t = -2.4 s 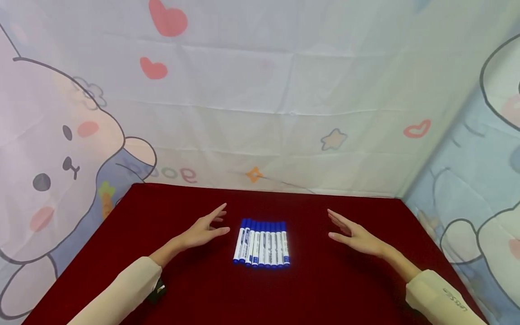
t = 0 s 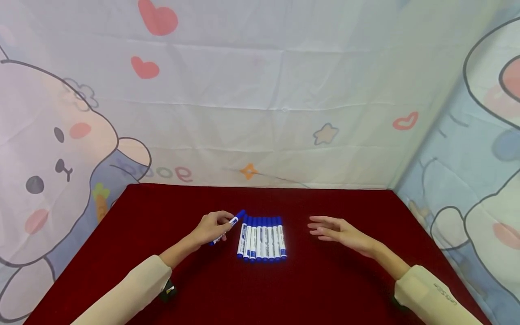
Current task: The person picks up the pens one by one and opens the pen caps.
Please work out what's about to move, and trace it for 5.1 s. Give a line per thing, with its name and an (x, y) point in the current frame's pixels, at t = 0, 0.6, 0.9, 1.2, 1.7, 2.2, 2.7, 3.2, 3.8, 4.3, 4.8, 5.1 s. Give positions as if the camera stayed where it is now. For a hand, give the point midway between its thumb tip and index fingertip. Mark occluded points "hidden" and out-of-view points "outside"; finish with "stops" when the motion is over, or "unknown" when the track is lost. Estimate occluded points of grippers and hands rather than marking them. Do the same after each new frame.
white marker pen: (226, 228) (246, 235) (256, 241) (256, 239) (257, 240) (262, 240) (263, 240) (265, 240) stops
blue pen cap: (241, 215) (265, 229) (276, 237) (277, 235) (279, 237) (282, 239) (284, 241) (285, 239) (288, 239) (288, 243) stops
left hand: (233, 220) (249, 230) (259, 236) (260, 234) (261, 235) (265, 236) (267, 237) (269, 237) (272, 237) stops
right hand: (310, 220) (301, 222) (290, 226) (284, 229) (283, 230) (280, 233) (276, 238) (277, 238) (279, 238) (280, 243) stops

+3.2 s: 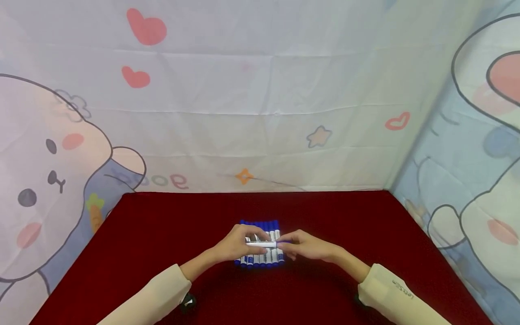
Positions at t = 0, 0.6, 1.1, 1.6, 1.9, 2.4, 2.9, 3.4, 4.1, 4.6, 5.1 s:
white marker pen: (262, 245) (264, 246) (264, 247) (264, 248) (264, 248) (262, 246) (242, 232) (241, 238) (224, 225) (219, 208) (212, 204)
blue pen cap: (282, 243) (285, 243) (285, 247) (285, 249) (284, 248) (284, 246) (317, 225) (313, 231) (314, 230) (312, 234) (311, 238)
left hand: (266, 241) (269, 242) (270, 245) (270, 246) (269, 245) (268, 242) (247, 228) (249, 231) (228, 212) (221, 197) (215, 194)
right hand: (274, 242) (276, 243) (277, 248) (277, 249) (276, 248) (276, 244) (306, 224) (302, 229) (305, 229) (305, 231) (306, 235)

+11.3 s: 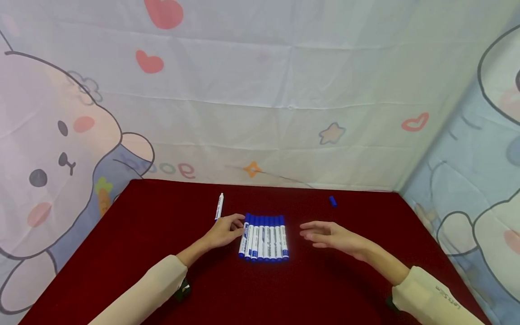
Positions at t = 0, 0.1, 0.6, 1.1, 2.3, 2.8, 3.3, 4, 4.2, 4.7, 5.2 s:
white marker pen: (244, 240) (243, 240) (238, 242) (231, 239) (263, 254) (267, 253) (238, 233) (240, 229) (230, 215) (203, 198) (207, 200)
blue pen cap: (248, 218) (247, 218) (246, 220) (249, 221) (285, 256) (287, 255) (298, 253) (312, 251) (310, 254) (309, 261) (308, 264)
left hand: (244, 221) (245, 222) (242, 228) (241, 226) (266, 250) (274, 251) (244, 231) (243, 220) (234, 207) (208, 191) (209, 192)
right hand: (301, 227) (300, 228) (297, 237) (296, 240) (280, 254) (282, 253) unknown

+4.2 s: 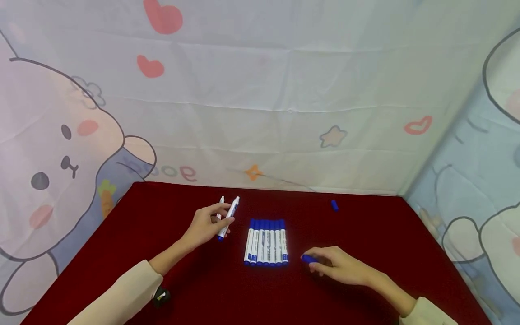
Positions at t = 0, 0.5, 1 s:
white marker pen: (228, 218) (203, 201) (207, 203)
left hand: (233, 210) (208, 193) (210, 195)

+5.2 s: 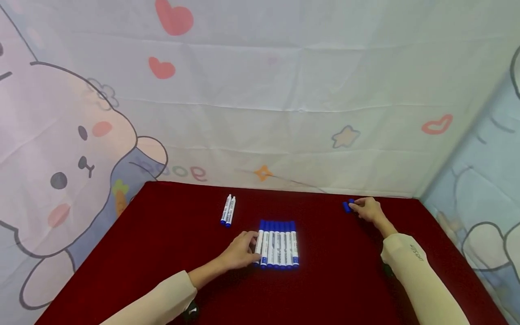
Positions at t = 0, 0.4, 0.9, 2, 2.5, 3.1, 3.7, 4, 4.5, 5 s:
white marker pen: (259, 246) (254, 251) (249, 252) (246, 236) (264, 240) (270, 247) (270, 248) (275, 247) (281, 243) (249, 231)
blue pen cap: (262, 225) (261, 230) (260, 232) (264, 219) (285, 233) (292, 247) (293, 249) (296, 247) (299, 242) hidden
left hand: (258, 242) (254, 247) (249, 248) (249, 232) (263, 238) (269, 244) (270, 245) (278, 246) (282, 240) (251, 227)
right hand: (346, 202) (345, 202) (350, 200) (334, 210) (311, 222) (292, 243) (286, 249) (287, 247) (292, 241) unknown

